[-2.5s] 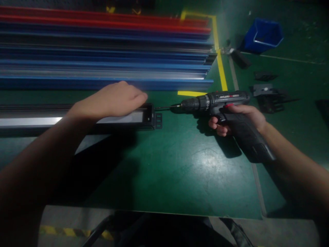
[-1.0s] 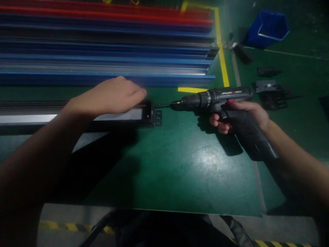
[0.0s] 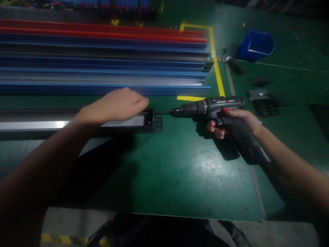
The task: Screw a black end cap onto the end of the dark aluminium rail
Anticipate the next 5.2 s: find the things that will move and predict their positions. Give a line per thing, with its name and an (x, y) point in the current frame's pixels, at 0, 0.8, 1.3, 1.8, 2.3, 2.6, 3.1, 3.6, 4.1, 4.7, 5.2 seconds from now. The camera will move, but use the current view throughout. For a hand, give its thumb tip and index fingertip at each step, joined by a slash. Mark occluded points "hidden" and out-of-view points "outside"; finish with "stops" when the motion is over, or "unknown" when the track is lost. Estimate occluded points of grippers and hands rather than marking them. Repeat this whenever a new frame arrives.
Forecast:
black cordless drill: (220, 110) (220, 109) (220, 110) (220, 109) (220, 110) (221, 110) (227, 110) (229, 111) (233, 112) (227, 109) (226, 110)
right hand: (225, 111)/(210, 120) (225, 111)/(209, 119) (226, 110)/(213, 123) (224, 110)/(212, 122) (226, 111)/(211, 121) (229, 117)/(213, 124) (241, 122)/(220, 127) (245, 124)/(222, 125) (252, 126)/(228, 133) (237, 122)/(216, 125) (236, 124)/(216, 127)

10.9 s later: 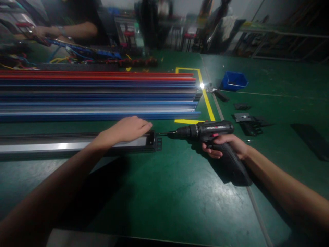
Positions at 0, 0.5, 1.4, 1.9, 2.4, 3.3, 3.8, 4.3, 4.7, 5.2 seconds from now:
right hand: (215, 142)/(204, 147) (215, 142)/(204, 147) (215, 141)/(205, 146) (215, 138)/(206, 144) (215, 138)/(205, 145) (215, 139)/(205, 145) (215, 138)/(205, 144) (214, 136)/(205, 143) stops

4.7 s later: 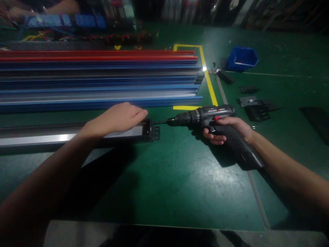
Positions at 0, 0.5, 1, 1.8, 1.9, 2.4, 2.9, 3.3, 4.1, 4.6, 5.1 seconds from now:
right hand: (218, 122)/(207, 132) (218, 121)/(207, 131) (217, 120)/(207, 130) (217, 120)/(206, 129) (216, 120)/(206, 129) (215, 120)/(206, 128) (218, 121)/(207, 130) (218, 125)/(209, 132) (217, 127)/(209, 133) stops

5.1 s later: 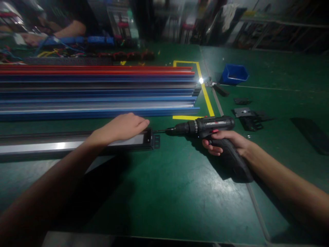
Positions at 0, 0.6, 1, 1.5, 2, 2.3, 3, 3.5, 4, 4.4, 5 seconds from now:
right hand: (212, 137)/(207, 141) (213, 136)/(206, 142) (214, 135)/(204, 142) (214, 134)/(205, 140) (214, 133)/(204, 141) (214, 133)/(204, 141) (214, 133)/(204, 141) (214, 133)/(204, 140) (214, 133)/(203, 139) (214, 132)/(205, 140) (213, 130)/(204, 138)

